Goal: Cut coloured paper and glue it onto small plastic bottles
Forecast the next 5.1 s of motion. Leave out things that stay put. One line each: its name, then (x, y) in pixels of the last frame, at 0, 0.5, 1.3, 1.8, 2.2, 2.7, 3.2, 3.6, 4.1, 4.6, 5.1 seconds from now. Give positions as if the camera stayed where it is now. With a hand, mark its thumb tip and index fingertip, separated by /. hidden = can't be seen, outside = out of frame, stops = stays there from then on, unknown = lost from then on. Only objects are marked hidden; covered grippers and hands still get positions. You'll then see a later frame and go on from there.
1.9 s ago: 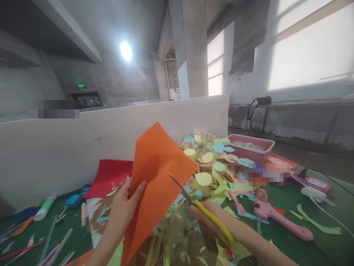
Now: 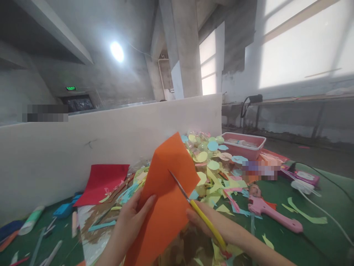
orange paper sheet: (164, 204) (166, 207) (168, 210) (171, 211) (174, 214) (178, 215) (182, 217) (183, 217) (182, 219) (132, 195) (146, 199)
scissors with yellow and red handles: (192, 203) (192, 203) (193, 204) (194, 202) (195, 202) (196, 201) (197, 201) (197, 200) (197, 199) (196, 201) (194, 216)
orange paper offcut strip: hidden hidden hidden hidden hidden hidden hidden hidden (211, 183) (211, 183) (232, 189)
left hand: (155, 194)/(155, 189) (159, 197)/(159, 189) (161, 197)/(160, 203) (165, 201)/(163, 204) (167, 204)/(167, 205) (172, 207)/(167, 217) (179, 214)/(176, 223) (177, 214)/(174, 224) (178, 214)/(177, 221) (124, 180)/(125, 180) (142, 183)/(142, 182)
right hand: (185, 210)/(191, 221) (185, 212)/(192, 221) (181, 207)/(193, 220) (181, 206)/(195, 221) (185, 208)/(192, 220) (184, 206)/(193, 218) (185, 204)/(195, 217) (184, 200)/(198, 216) (184, 201)/(199, 216) (184, 204)/(197, 220) (199, 220)/(202, 214)

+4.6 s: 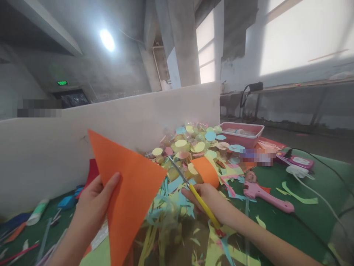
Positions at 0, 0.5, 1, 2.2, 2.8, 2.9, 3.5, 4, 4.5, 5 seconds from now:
orange paper sheet: (128, 186) (142, 189) (152, 189) (168, 195) (156, 195) (156, 197) (156, 201) (157, 206) (160, 206) (158, 191)
scissors with yellow and red handles: (192, 188) (191, 202) (193, 206) (195, 214) stops
orange paper offcut strip: (206, 171) (226, 176) (247, 211) stops
left hand: (119, 172)/(121, 172) (137, 174)/(138, 174) (146, 176)/(148, 174) (166, 186)/(155, 173) (142, 177)/(149, 174) (141, 178)/(149, 176) (142, 180)/(151, 179) (140, 179)/(154, 182) unknown
right hand: (180, 192)/(193, 206) (195, 206)/(198, 201) (194, 193)/(194, 194) (195, 175)/(199, 194) (198, 180)/(189, 170) (199, 182)/(186, 169) (197, 187)/(175, 182) (195, 191)/(176, 190) (192, 193)/(178, 194) (191, 190)/(179, 189)

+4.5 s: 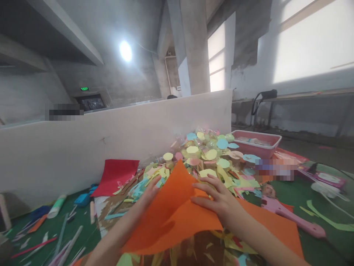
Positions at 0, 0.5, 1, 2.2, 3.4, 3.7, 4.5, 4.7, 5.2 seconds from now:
orange paper sheet: (174, 211) (172, 196) (176, 178) (189, 191) (181, 183) (183, 183) stops
right hand: (206, 201)/(192, 201) (206, 198)/(194, 196) (204, 183)/(198, 184) (209, 178)/(204, 175) (207, 179)/(203, 173) (210, 176)/(204, 182) (213, 174)/(209, 187) (213, 174)/(208, 187) (214, 173)/(210, 185)

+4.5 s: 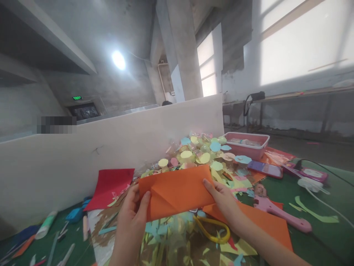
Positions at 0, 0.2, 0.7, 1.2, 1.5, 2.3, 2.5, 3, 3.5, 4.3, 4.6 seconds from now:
orange paper sheet: (176, 192) (176, 192) (177, 192) (178, 190) (180, 188) (184, 186) (183, 184) (191, 174) (201, 179) (185, 177) (186, 176)
left hand: (151, 189)/(146, 183) (150, 189)/(147, 185) (150, 191)/(148, 187) (155, 189)/(149, 184) (163, 192)/(157, 192) (169, 208)/(171, 201) (166, 205)/(167, 200) (182, 204)/(180, 201) (191, 209)/(188, 202) (176, 202)/(173, 201) (177, 203)/(173, 205)
right hand: (204, 179)/(202, 192) (204, 179)/(201, 192) (205, 177)/(203, 189) (207, 176)/(208, 190) (208, 176)/(206, 188) (211, 171)/(207, 179) (212, 168)/(209, 174) (189, 215)/(183, 212) (187, 213)/(183, 217) (216, 167)/(218, 181) (230, 160)/(225, 170)

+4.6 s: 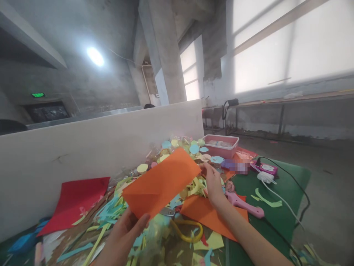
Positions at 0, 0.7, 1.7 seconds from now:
orange paper sheet: (161, 183) (147, 184) outside
left hand: (150, 211)/(148, 214) (120, 198)/(114, 199) outside
right hand: (203, 164)/(199, 173) (177, 182)/(174, 188) outside

